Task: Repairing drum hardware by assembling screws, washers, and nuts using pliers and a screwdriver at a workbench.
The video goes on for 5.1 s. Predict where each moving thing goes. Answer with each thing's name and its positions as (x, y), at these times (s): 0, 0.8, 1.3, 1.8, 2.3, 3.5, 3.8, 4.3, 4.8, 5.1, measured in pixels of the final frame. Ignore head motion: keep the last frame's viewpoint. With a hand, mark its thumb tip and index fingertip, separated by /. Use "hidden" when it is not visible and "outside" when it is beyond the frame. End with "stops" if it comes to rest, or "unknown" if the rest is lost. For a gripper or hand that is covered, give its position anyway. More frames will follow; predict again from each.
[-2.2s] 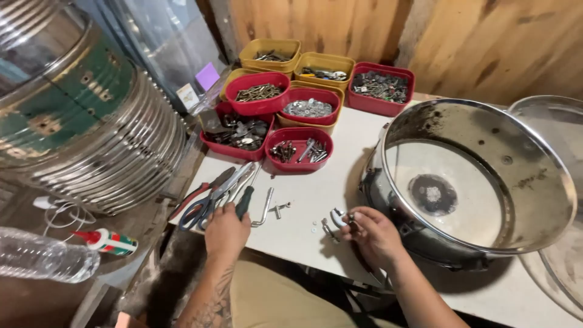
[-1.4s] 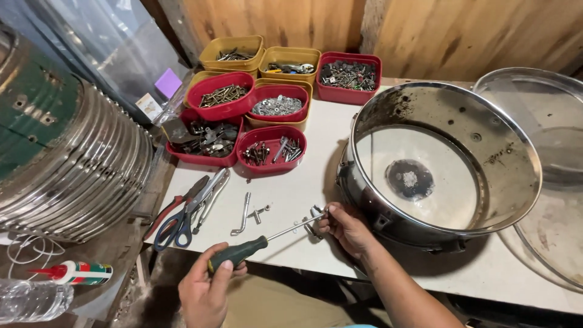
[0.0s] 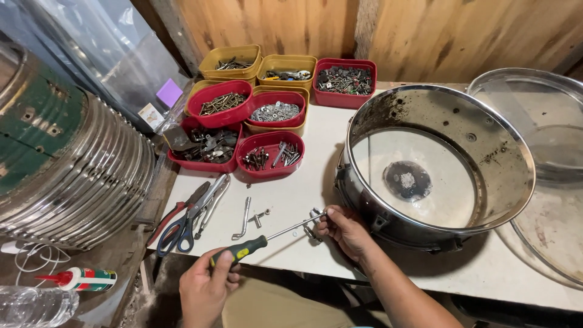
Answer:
green and yellow screwdriver: (259, 242) (262, 247) (264, 249) (265, 254) (268, 256) (272, 261) (273, 258) stops
left hand: (227, 254)/(231, 252) (239, 272)/(233, 252) (244, 277)/(233, 248) (251, 278)/(237, 248) (256, 283)/(241, 254) (248, 275)/(250, 256) (260, 286)/(240, 254) (262, 284)/(242, 254) (263, 285)/(246, 254) (244, 269)/(255, 256)

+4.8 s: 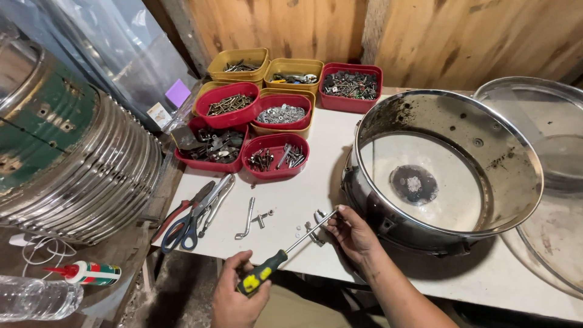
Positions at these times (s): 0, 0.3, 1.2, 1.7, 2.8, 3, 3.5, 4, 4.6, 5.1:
green and yellow screwdriver: (280, 258) (280, 258) (286, 268) (290, 279) (297, 279) (296, 275) (292, 273) stops
left hand: (266, 284)/(250, 253) (248, 267)/(258, 256) (270, 290)/(259, 266) (289, 314)/(265, 286) (301, 314)/(272, 285) (283, 307)/(271, 285) (272, 303)/(266, 277) (279, 317)/(260, 278) (286, 319)/(265, 280) (295, 310)/(269, 282)

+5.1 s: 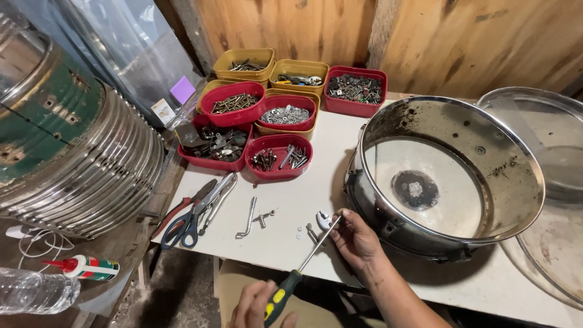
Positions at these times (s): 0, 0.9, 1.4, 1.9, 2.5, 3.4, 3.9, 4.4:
green and yellow screwdriver: (293, 278) (296, 275) (291, 273) (291, 272) (292, 274) (220, 233) (224, 227) (224, 227)
small metal fitting with screw: (341, 215) (344, 214) (343, 215) (343, 213) (339, 215) (331, 225) (314, 243) (288, 264)
left hand: (296, 311)/(271, 282) (283, 303)/(277, 291) (274, 299)/(267, 275) (272, 300)/(260, 272) (288, 308)/(268, 281) (218, 250)/(208, 241) (257, 259)/(251, 245) (294, 262)/(293, 255)
right hand: (343, 212)/(340, 213) (346, 211)/(343, 212) (345, 212)/(342, 213) (346, 210)/(343, 213) (342, 212)/(339, 214) (331, 225)/(323, 225) (313, 242)/(311, 245) (308, 254)/(308, 249)

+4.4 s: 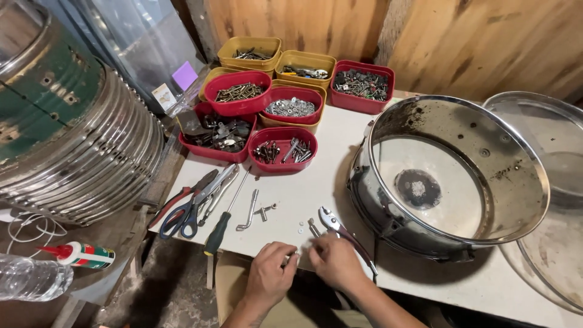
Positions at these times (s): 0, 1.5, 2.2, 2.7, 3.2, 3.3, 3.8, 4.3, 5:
small metal fitting with screw: (290, 258) (297, 239) (301, 236) (322, 224) (338, 222) stops
short metal bolt: (314, 229) (314, 232) (313, 240) (331, 223) (346, 216) (346, 216) (351, 223) (354, 230) (356, 228)
left hand: (296, 256)/(295, 249) (310, 237)/(309, 231) (308, 244)/(308, 227) (327, 224)/(321, 221) (348, 225)/(339, 217) (347, 225)/(339, 216) (341, 224)/(340, 219) (346, 230)/(348, 211) (346, 232)/(347, 212)
right hand: (309, 249)/(309, 243) (317, 240)/(320, 244) (316, 249)/(315, 241) (337, 233)/(339, 231) (352, 232)/(350, 227) (352, 234)/(355, 216) (353, 234)/(350, 222) (358, 237)/(354, 227) (358, 240)/(355, 226)

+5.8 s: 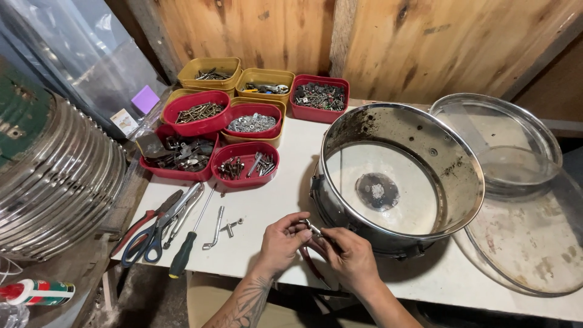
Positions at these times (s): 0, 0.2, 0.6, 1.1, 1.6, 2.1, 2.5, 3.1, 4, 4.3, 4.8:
left hand: (311, 235)/(309, 216) (312, 230)/(311, 211) (313, 224)/(313, 207) (322, 212)/(318, 195) (323, 206)/(318, 200) stops
right hand: (321, 241)/(321, 231) (325, 237)/(323, 227) (327, 241)/(330, 223) (358, 190)/(362, 181) (356, 194)/(360, 187) (356, 197)/(358, 188) stops

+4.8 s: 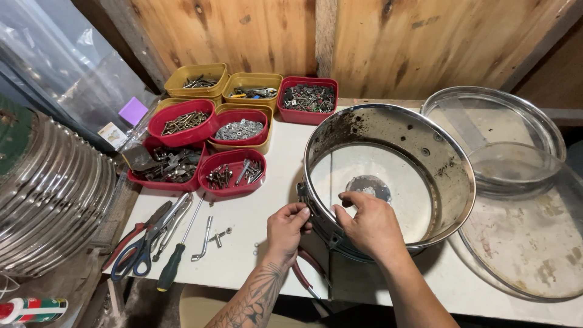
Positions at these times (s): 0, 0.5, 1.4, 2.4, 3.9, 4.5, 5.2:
left hand: (308, 210)/(305, 207) (308, 211)/(305, 207) (308, 210)/(305, 205) (308, 209)/(305, 205) (310, 211)/(306, 205) (317, 222)/(305, 206) (317, 220)/(304, 203)

